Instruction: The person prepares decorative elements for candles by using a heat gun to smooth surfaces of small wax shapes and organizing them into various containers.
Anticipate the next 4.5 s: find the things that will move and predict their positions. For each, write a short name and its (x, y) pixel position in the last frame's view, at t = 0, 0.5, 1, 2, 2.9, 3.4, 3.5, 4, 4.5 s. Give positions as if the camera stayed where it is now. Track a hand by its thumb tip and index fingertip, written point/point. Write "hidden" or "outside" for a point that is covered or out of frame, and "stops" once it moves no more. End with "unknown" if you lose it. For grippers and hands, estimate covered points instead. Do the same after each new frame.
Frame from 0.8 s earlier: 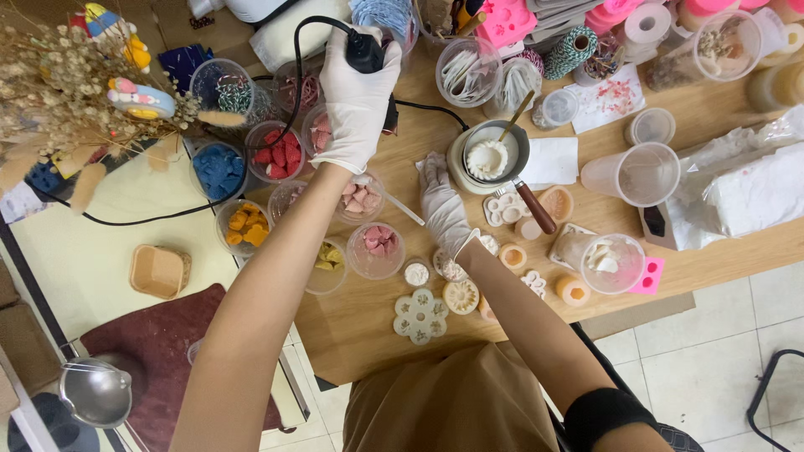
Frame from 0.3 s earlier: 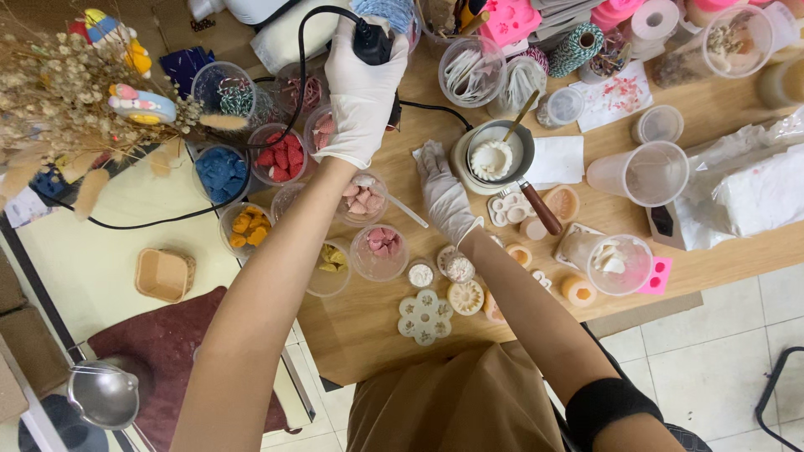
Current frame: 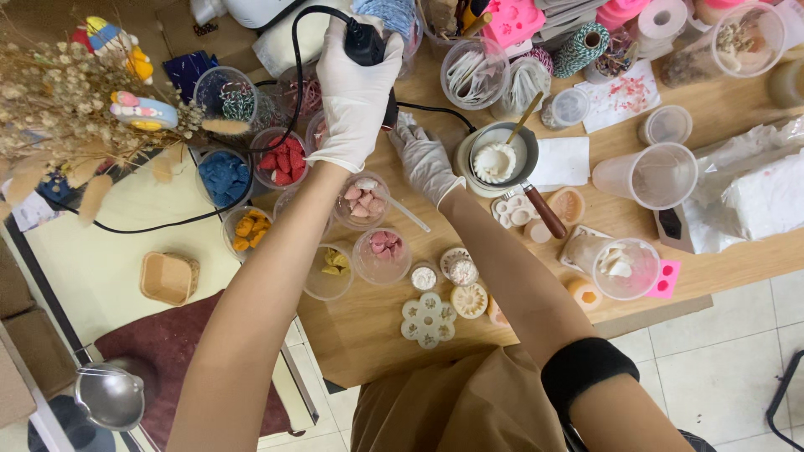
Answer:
black corded heat gun: (373, 67) (376, 64) (389, 80) (407, 109) (403, 103) (406, 112) (407, 111) (408, 117) (412, 118)
crumpled white tissue: (403, 124) (388, 148) (422, 148) (432, 134) (419, 188) (404, 198) (403, 207) (436, 201) (463, 218)
left hand: (402, 35)/(375, 17) (401, 39)/(374, 28) (414, 55)/(385, 31) (437, 92)/(418, 75) (432, 78)/(412, 62) (435, 82)/(413, 66) (436, 83)/(413, 66) (436, 87)/(415, 72) (441, 88)/(418, 70)
right hand: (410, 153)/(394, 126) (400, 170)/(379, 155) (422, 167)/(408, 145) (431, 159)/(423, 132) (427, 196)/(415, 195) (419, 212)/(407, 199) (416, 223)/(400, 209) (439, 220)/(429, 213) (468, 226)/(455, 225)

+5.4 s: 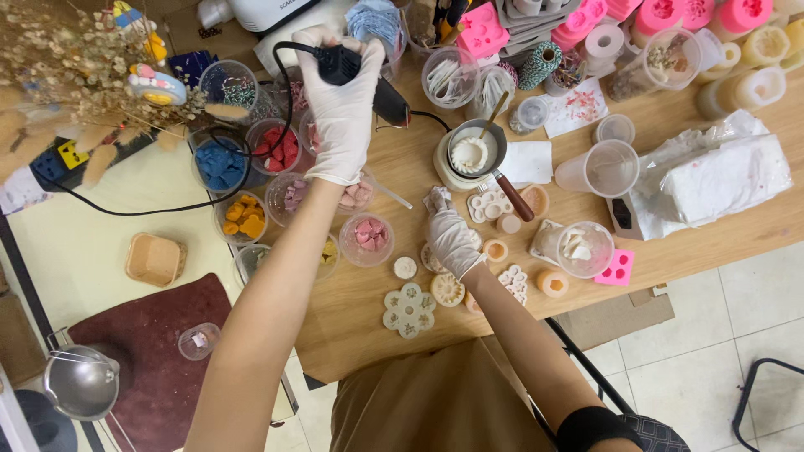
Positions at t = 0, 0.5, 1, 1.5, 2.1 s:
black corded heat gun: (366, 88) (400, 88) (403, 104) (390, 105) (201, 155)
left hand: (381, 51)/(341, 43) (403, 62)/(375, 52) (403, 76)/(373, 73) (392, 72)/(362, 78) (142, 120)/(13, 105)
right hand: (437, 220)/(431, 196) (438, 221)/(432, 196) (432, 235)/(434, 197) (433, 225)/(431, 192) (437, 193)/(441, 189)

